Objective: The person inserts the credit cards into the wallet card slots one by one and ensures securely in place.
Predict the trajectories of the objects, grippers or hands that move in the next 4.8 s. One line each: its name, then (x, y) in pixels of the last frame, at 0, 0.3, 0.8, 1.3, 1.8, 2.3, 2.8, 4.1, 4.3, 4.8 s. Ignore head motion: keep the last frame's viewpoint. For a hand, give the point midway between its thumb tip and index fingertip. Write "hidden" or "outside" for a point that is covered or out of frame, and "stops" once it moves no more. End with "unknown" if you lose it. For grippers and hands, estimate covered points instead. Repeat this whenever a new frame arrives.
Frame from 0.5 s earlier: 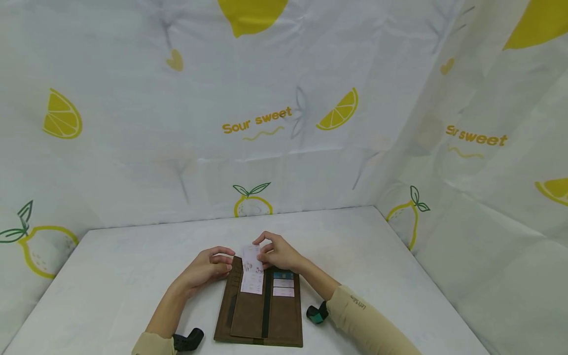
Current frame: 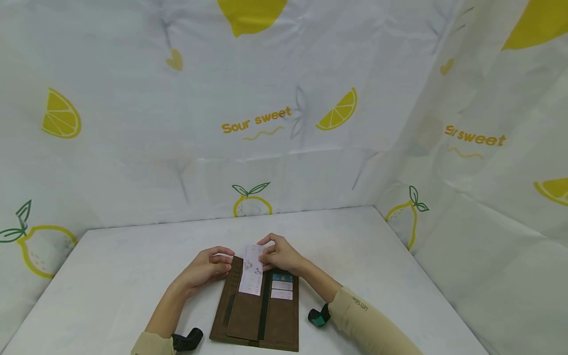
pale pink patterned card: (253, 260) (256, 260) (256, 259) (257, 259) (258, 260) (253, 262) (251, 264) (255, 266) (255, 268) (255, 272)
right hand: (264, 254) (268, 255) (269, 255) (270, 256) (269, 255) (263, 255) (259, 258) (267, 263) (267, 266) (268, 270)

